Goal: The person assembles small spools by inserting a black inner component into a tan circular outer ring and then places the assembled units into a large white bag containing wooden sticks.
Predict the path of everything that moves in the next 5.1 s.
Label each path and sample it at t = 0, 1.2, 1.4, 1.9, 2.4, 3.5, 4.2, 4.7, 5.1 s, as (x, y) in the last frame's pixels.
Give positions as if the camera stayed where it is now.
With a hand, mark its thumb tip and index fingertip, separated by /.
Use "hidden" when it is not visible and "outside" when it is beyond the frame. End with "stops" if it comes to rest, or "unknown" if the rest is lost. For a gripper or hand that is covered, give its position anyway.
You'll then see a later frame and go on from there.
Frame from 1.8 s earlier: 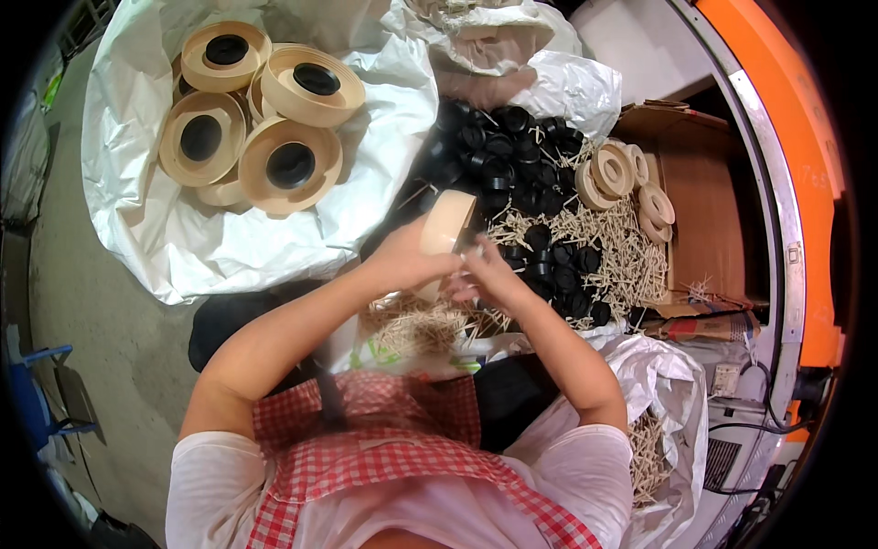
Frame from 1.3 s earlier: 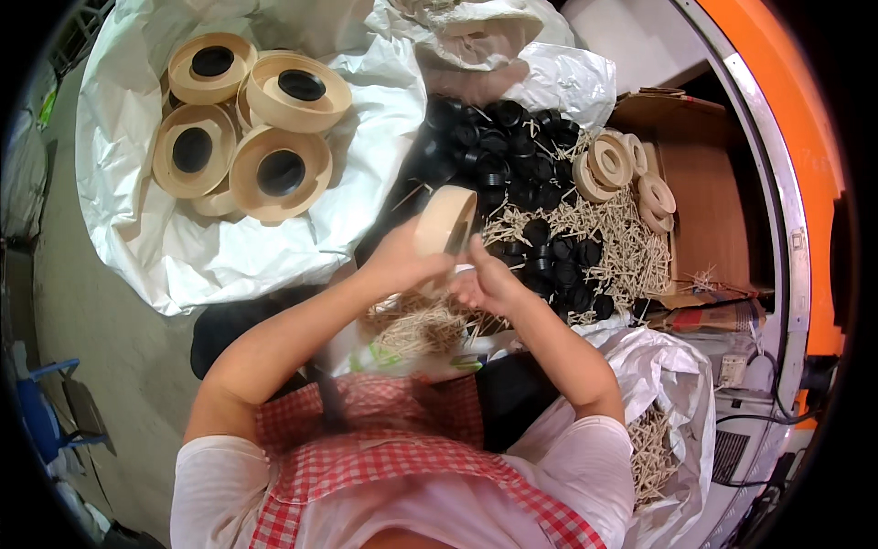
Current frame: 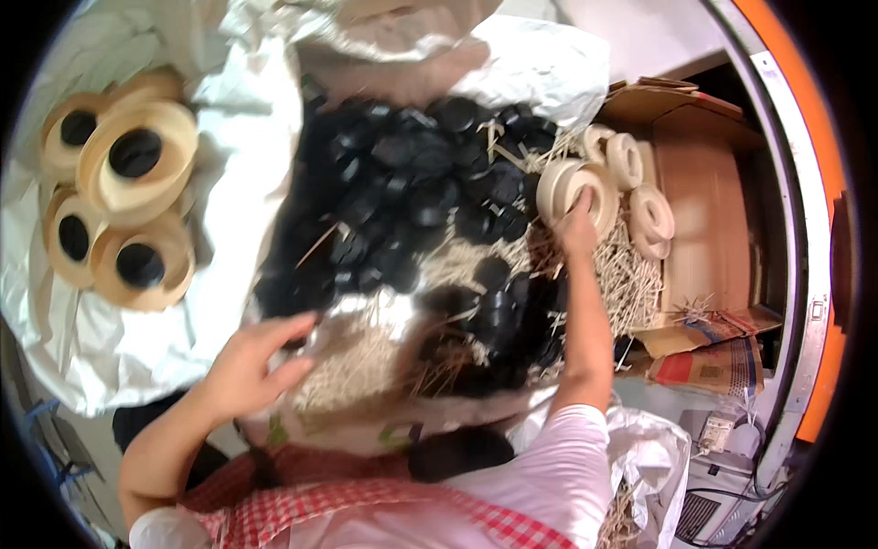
tan plastic ring: (587, 200) (319, 518) (318, 529) (245, 400) (258, 413) (201, 408) hidden hidden hidden
tan plastic ring: (560, 195) (295, 387) (295, 387) (295, 387) (295, 387) (295, 387) (295, 387) (295, 387) hidden
tan plastic ring: hidden hidden hidden hidden hidden hidden (275, 403) (229, 401) (228, 430)
black round cap: hidden (437, 351) (420, 353) (425, 320) (337, 385) hidden hidden hidden hidden
left hand: (305, 366)/(308, 317) (345, 476)/(356, 458) (360, 529)/(370, 515) (311, 422)/(308, 351) (308, 435)/(315, 374) (273, 404)/(272, 342) (303, 347)/(333, 348) (300, 401)/(296, 321) (294, 407)/(303, 345)
right hand: (549, 215)/(587, 184) (444, 371)/(440, 347) (417, 372)/(411, 348) (426, 313)/(432, 290) (315, 392)/(314, 342) (345, 337)/(342, 336) (343, 371)/(361, 334) (411, 377)/(412, 354) (386, 336)/(381, 321)

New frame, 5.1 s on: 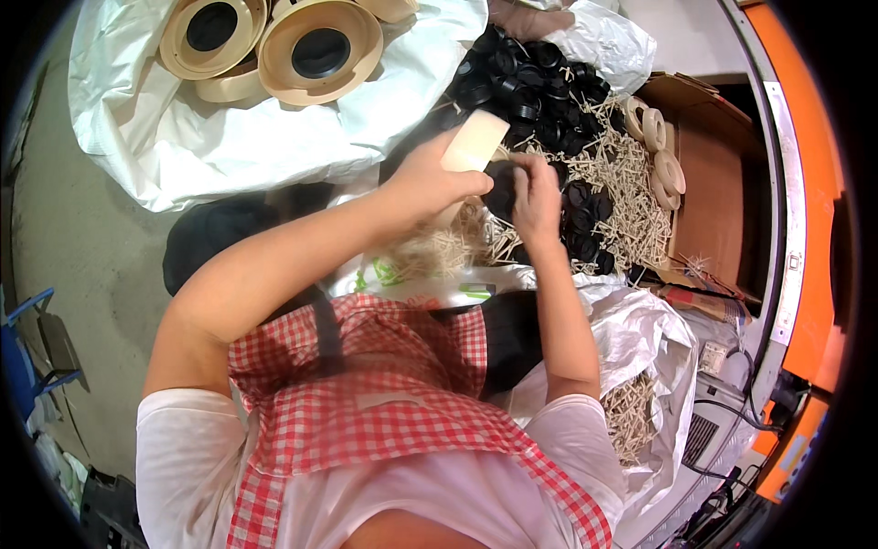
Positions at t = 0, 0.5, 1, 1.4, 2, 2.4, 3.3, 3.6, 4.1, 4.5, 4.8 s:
tan plastic ring: hidden hidden hidden (477, 170) (496, 146) (470, 133) (487, 144) (473, 165) (469, 156) (449, 87) outside
tan plastic ring: (469, 156) (452, 183) (470, 151) outside outside outside outside outside outside outside hidden
black round cap: (502, 187) (465, 206) hidden hidden hidden hidden outside outside outside outside hidden
black round cap: hidden hidden hidden hidden hidden hidden hidden (499, 190) (495, 161) (464, 82) outside
left hand: (490, 176)/(492, 140) (494, 180)/(497, 161) (489, 183)/(487, 143) (371, 17)/(394, 21) (472, 134)/(472, 132) (475, 137)/(471, 120) (493, 186)/(489, 148) (490, 194)/(498, 169) (476, 187)/(477, 157) (451, 119)/(444, 106) (382, 65)/(359, 47)
right hand: (519, 172)/(516, 161) (461, 210)/(485, 153) (466, 193)/(492, 144) (460, 192)/(480, 175) (550, 159)/(517, 145) (479, 259)/(475, 250) (503, 154)/(490, 139) (477, 196)/(477, 164) (482, 170)/(519, 127) (508, 158)/(498, 185) (497, 214)/(525, 228)

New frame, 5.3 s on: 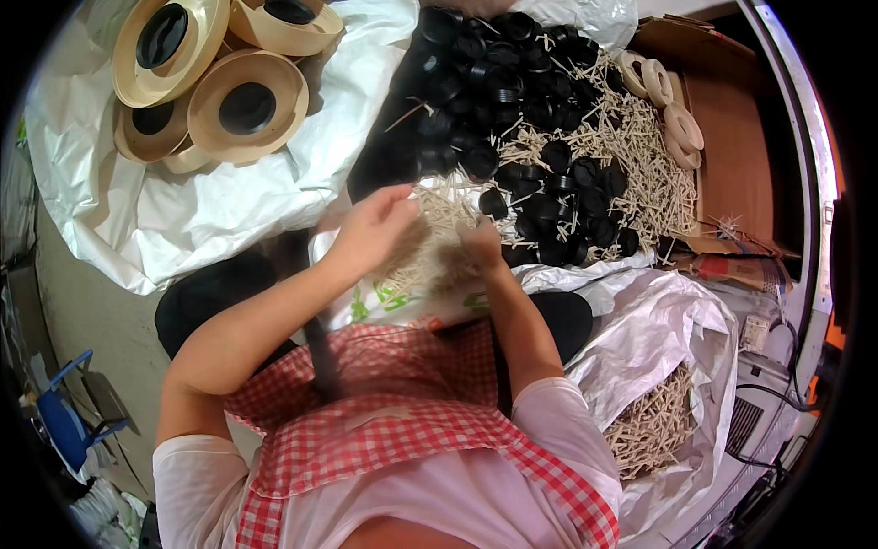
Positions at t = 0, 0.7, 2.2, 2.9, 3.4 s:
left hand: (412, 203)/(411, 187) (434, 250)/(432, 231) (442, 276)/(442, 253) (444, 291)/(444, 261) (437, 295)/(439, 268)
right hand: (454, 225)/(477, 219) (494, 244)/(504, 226) (506, 218)/(526, 186) (517, 232)/(532, 222) (505, 212)/(522, 211)

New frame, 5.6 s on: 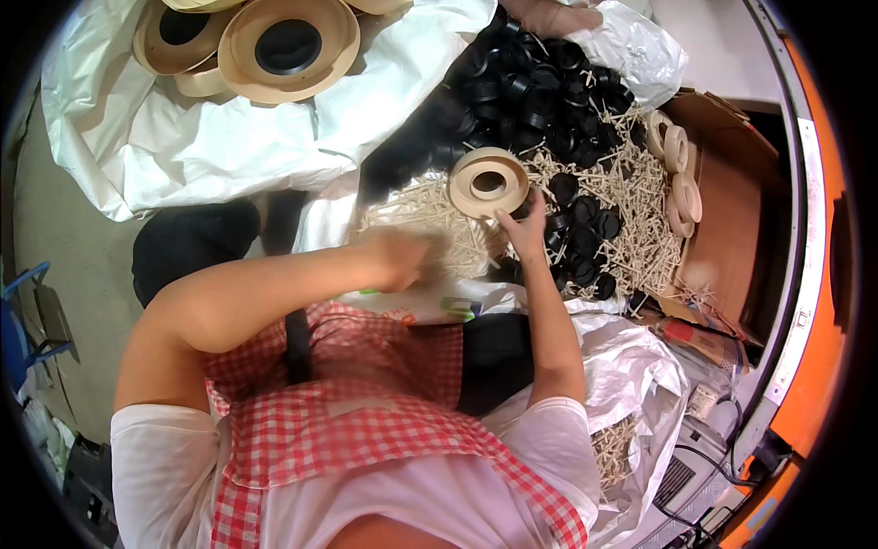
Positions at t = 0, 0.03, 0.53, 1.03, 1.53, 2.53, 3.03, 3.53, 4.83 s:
tan plastic ring: (488, 183) (489, 183) (467, 171) (420, 195) (457, 168) (458, 185) (452, 116) hidden hidden
black round cap: hidden hidden hidden (453, 189) (482, 176) (453, 122) (429, 81) hidden hidden
large white sack of spools: (240, 96) (240, 96) (240, 96) (240, 96) (240, 96) (240, 96) (240, 96) hidden (265, 4)
bunch of tan sticks: (428, 226) (428, 226) (428, 226) (428, 226) (428, 226) (428, 226) (428, 226) (428, 226) (410, 243)
left hand: (415, 277)/(410, 259) (412, 276)/(407, 258) (433, 208)/(417, 175) (437, 218)/(413, 177) (466, 206)/(465, 155) (455, 241)/(471, 169) (405, 184)/(424, 96) unknown
right hand: (499, 212)/(535, 188) (489, 205)/(524, 182) (433, 191)/(455, 173) (444, 191)/(469, 171) (458, 202)/(463, 200) (431, 232)/(482, 170) (436, 171)/(438, 172) outside (430, 212)/(436, 203)

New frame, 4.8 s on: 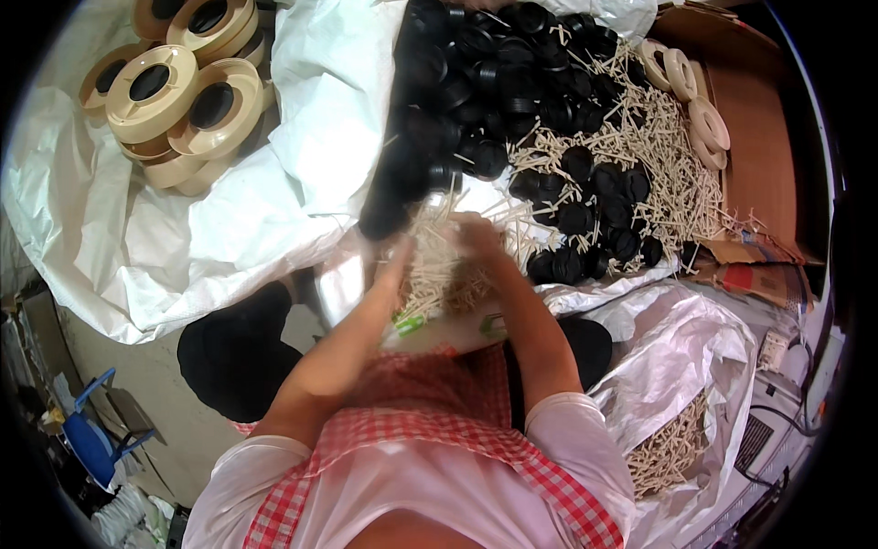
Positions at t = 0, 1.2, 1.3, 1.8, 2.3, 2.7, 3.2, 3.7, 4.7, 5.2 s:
bunch of tan sticks: (439, 268) (456, 262) (468, 261) (524, 219) (720, 425) (670, 429) (668, 437) (663, 452) hidden hidden
white sack of sticks: (672, 412) (672, 412) (672, 412) (672, 412) (672, 412) (634, 449) (638, 445) (649, 433) (688, 422) (688, 422)
left hand: (405, 239)/(415, 259) (437, 240)/(439, 251) (448, 238)/(459, 251) (487, 185)/(514, 197) (743, 434)/(737, 424) (674, 453)/(685, 392) (638, 475)/(691, 432) (625, 494)/(650, 489) (410, 189)/(425, 116) (389, 187)/(404, 113)
right hand: (449, 230)/(453, 218) (460, 232)/(460, 221) (468, 231)/(475, 215) (533, 174)/(561, 129) (773, 433)/(778, 397) (705, 486)/(719, 479) outside (694, 533)/(705, 526) (623, 193)/(633, 183) (577, 199)/(590, 183)

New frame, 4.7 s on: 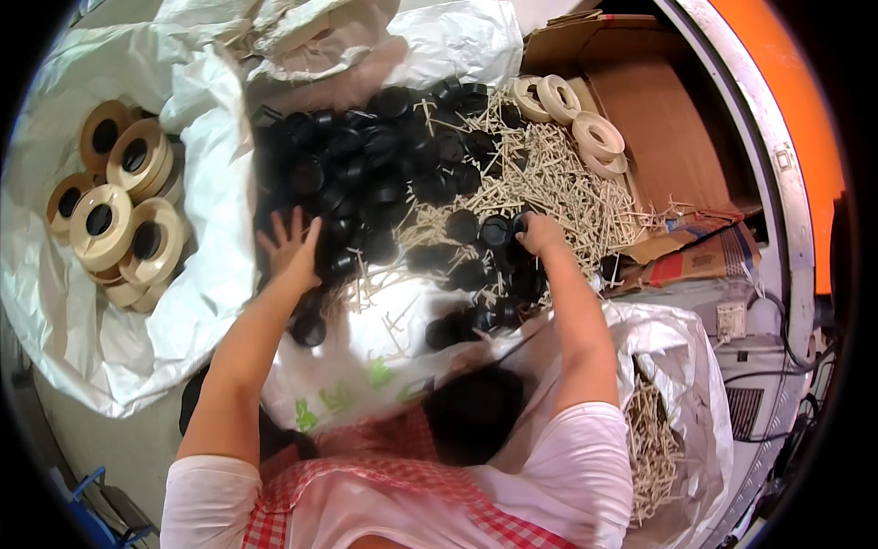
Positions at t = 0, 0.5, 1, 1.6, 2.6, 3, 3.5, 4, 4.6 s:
left hand: (315, 286)/(315, 221) (301, 287)/(302, 219) (301, 287)/(296, 216) (300, 286)/(291, 214) (297, 289)/(286, 217) unknown
right hand: (517, 237)/(528, 224) (472, 257)/(486, 238) (425, 276)/(424, 263) (481, 257)/(493, 253) (538, 215)/(552, 175) (544, 212)/(549, 185) (541, 219)/(552, 195) (546, 208)/(557, 195) (551, 225)/(562, 198)

